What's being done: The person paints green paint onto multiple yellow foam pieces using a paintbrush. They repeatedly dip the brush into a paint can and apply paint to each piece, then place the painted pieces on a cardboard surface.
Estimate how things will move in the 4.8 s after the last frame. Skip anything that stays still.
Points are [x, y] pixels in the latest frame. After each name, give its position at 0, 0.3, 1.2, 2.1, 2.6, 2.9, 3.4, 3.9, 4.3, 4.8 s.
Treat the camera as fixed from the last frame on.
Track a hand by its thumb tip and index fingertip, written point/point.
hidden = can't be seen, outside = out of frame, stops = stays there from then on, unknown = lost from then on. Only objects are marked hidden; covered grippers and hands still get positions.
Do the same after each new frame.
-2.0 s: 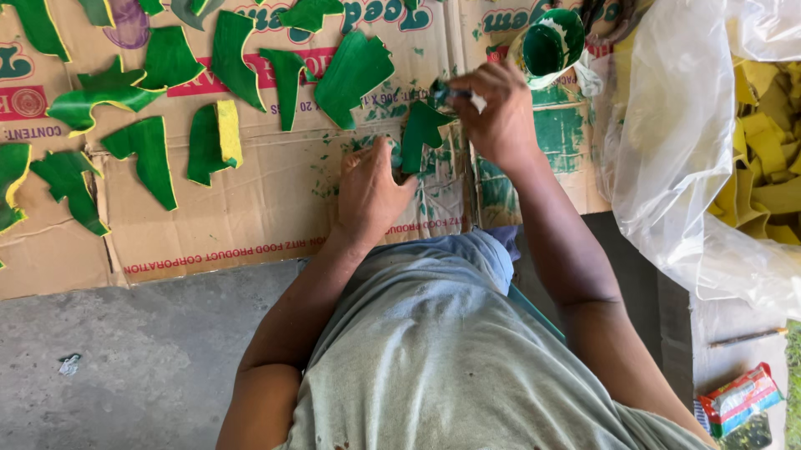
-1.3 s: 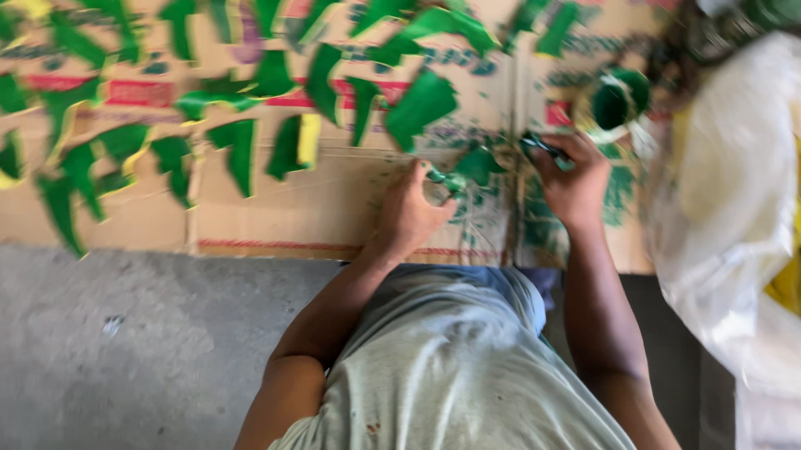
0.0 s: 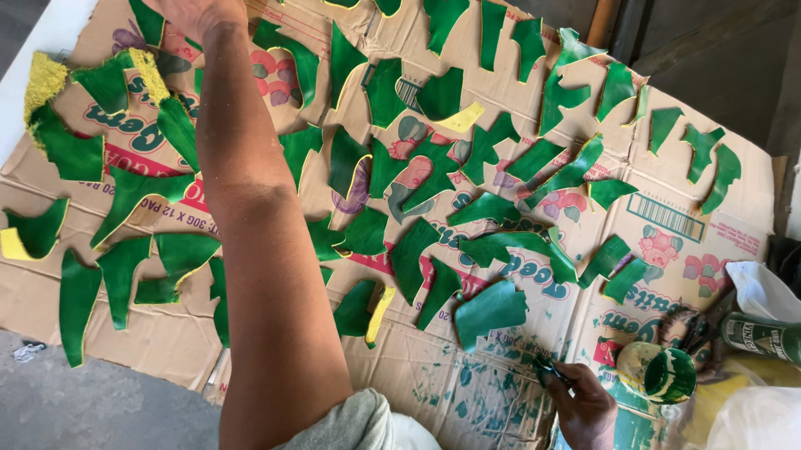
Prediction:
paint-soaked dabbing wad: [546, 365] [553, 364] [563, 431] [637, 429] [678, 429] [648, 350] [638, 331] [523, 420] [531, 361] [503, 425]
pointed green foam piece: [608, 191] [608, 191] [601, 188] [536, 396] [554, 395] [506, 406] [511, 386] [523, 381] [520, 399] [525, 385]
right hand: [548, 380]/[554, 367] [552, 375]/[561, 366] [560, 438]/[574, 432] [637, 437]/[647, 436] [683, 436]/[694, 433] [653, 353]/[660, 344] [642, 333]/[644, 328] [530, 422]/[532, 410] [532, 380]/[534, 370] [511, 439]/[511, 426]

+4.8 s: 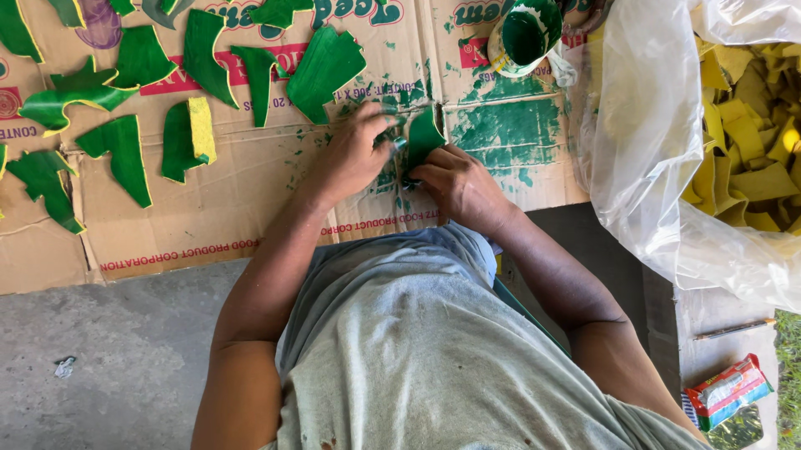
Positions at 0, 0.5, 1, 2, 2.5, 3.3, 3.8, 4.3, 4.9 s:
paint-soaked dabbing wad: [411, 180] [474, 183] [445, 143] [390, 143] [401, 143] [459, 138] [448, 146] [449, 130] [445, 127]
pointed green foam piece: [423, 135] [425, 137] [426, 130] [387, 138] [386, 132] [329, 90] outside outside outside
left hand: [390, 146]/[396, 125] [401, 167]/[383, 140] [404, 180]/[392, 162] [373, 184]/[364, 182] [369, 180]/[360, 179] [312, 143]/[301, 140] outside outside outside
right hand: [426, 190]/[416, 176] [486, 188]/[478, 175] [453, 153]/[451, 136] [391, 145]/[386, 136] [409, 140]/[403, 130] [459, 142]/[463, 129] [451, 153]/[448, 143] [454, 136]/[454, 124] [445, 135]/[446, 122]

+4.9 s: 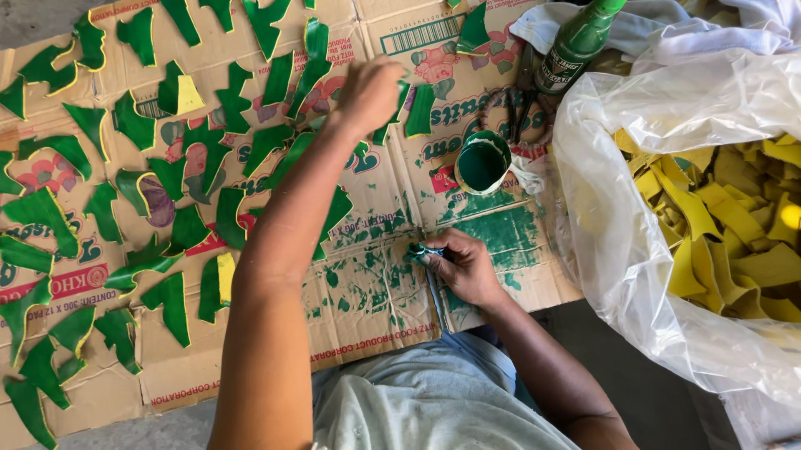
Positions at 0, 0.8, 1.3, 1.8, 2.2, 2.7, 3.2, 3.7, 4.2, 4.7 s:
paint-soaked dabbing wad: [424, 252] [485, 259] [416, 247] [398, 239] [380, 270] [390, 245] [382, 268] [417, 326] [421, 283] [419, 275]
short green foam strip: [393, 110] [391, 289] [373, 297] [356, 294] [354, 295] [356, 297] [347, 300] [338, 356] [338, 356] [347, 322]
left hand: [394, 81]/[403, 75] [392, 255]/[388, 248] [372, 296]/[367, 279] [370, 298]/[362, 293] [368, 300]/[361, 293] [370, 303]/[361, 297] [368, 302]/[359, 296] [342, 305]/[341, 290] [352, 320]/[306, 269] [375, 319]/[351, 271]
right hand: [426, 258]/[424, 248] [489, 268]/[490, 256] [420, 253]/[419, 246] [402, 241]/[400, 233] [386, 272]/[379, 265] [394, 246]/[387, 240] [386, 268]/[384, 261] [425, 330]/[415, 321] [426, 290]/[426, 279] [423, 283]/[425, 274]

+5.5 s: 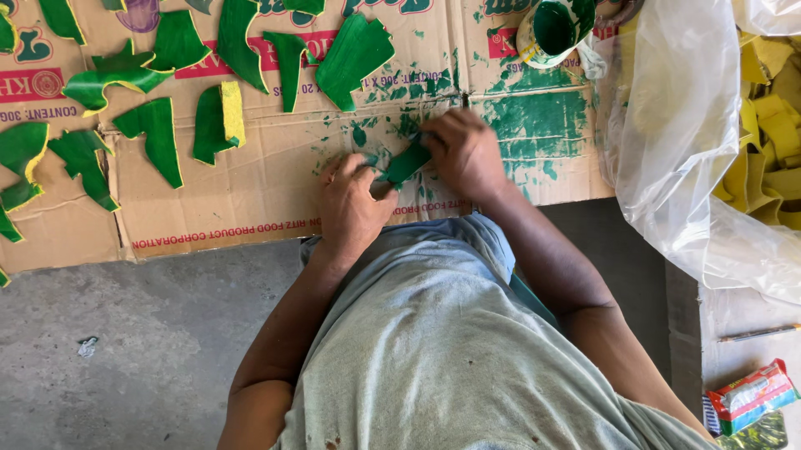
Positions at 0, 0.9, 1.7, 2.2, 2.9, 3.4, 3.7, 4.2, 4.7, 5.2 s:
paint-soaked dabbing wad: [427, 138] [514, 117] [507, 100] [501, 116] [518, 124] [563, 41] [514, 87] [594, 13] [471, 67] [478, 59]
short green foam strip: [405, 164] outside outside outside outside outside outside outside outside hidden
stepped green foam strip: hidden outside outside outside outside [493, 45] [487, 98] [555, 94] [454, 108] [421, 81]
left hand: [392, 190]/[375, 177] outside outside outside outside [489, 60]/[479, 33] [494, 63]/[494, 62] [435, 184]/[432, 186] [430, 137]/[441, 108] [402, 131]/[411, 83]
right hand: [426, 138]/[425, 130] [515, 121]/[517, 110] [511, 112]/[514, 103] [505, 127]/[510, 117] [519, 125]/[526, 111] [573, 49]/[575, 34] [527, 92]/[533, 72] [599, 43]/[597, 18] [480, 71]/[486, 57] [481, 69]/[483, 55]

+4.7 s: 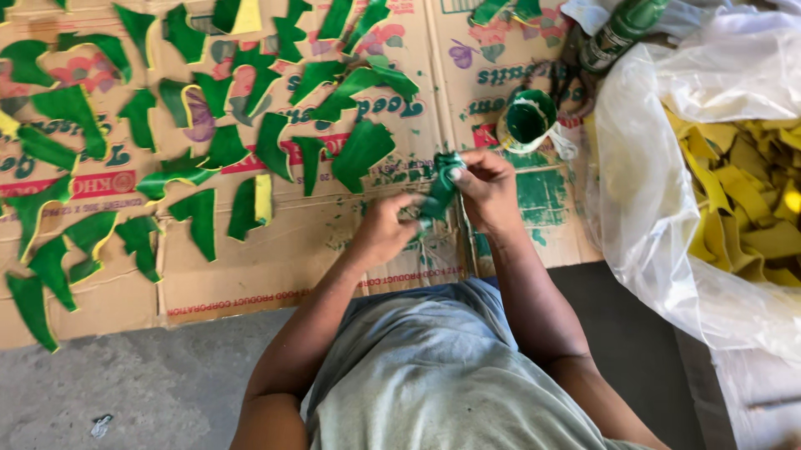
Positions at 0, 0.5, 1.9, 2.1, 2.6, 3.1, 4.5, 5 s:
paint-soaked dabbing wad: [449, 165] [456, 158] [450, 235] [460, 193] [405, 186] [418, 201] [481, 194] [476, 195]
stepped green foam strip: [438, 198] [410, 177] [417, 184] [417, 184] [407, 177] [409, 177] outside outside
left hand: [422, 221]/[430, 196] [397, 217]/[402, 177] [407, 141]/[389, 94] [425, 225]/[390, 164] [411, 222]/[387, 182] [412, 221]/[388, 182] outside outside
right hand: [457, 168]/[460, 157] [459, 165]/[459, 154] [460, 241]/[448, 229] [470, 204]/[464, 190] [416, 188]/[412, 178] [429, 205]/[424, 194] [483, 203]/[484, 193] [480, 202]/[479, 192]

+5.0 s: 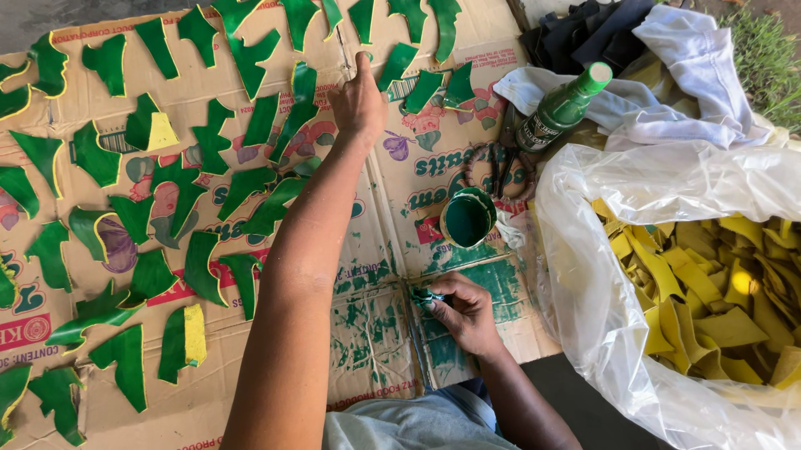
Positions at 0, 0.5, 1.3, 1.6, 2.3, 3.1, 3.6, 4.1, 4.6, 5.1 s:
paint-soaked dabbing wad: [425, 297] [426, 292] [477, 202] [469, 199] [486, 249] [369, 347] [362, 402] [390, 316] [389, 311] [400, 248]
long curved green foam piece: [298, 110] [298, 110] [311, 106] [354, 194] [389, 311] [388, 305] [386, 314] [389, 305] stops
left hand: [380, 95]/[365, 58] [385, 96]/[366, 62] [297, 115]/[296, 108] [330, 242]/[318, 224] [353, 356]/[353, 335] [356, 374]/[346, 346] [334, 350]/[330, 327] [374, 366]/[360, 351] stops
right hand: [429, 305]/[428, 295] [431, 300]/[431, 289] [479, 207]/[477, 203] [481, 199]/[473, 208] [488, 253]/[485, 245] [384, 349]/[376, 340] [375, 404]/[367, 399] [398, 321]/[391, 312] [402, 315]/[394, 307] [406, 239]/[402, 242]

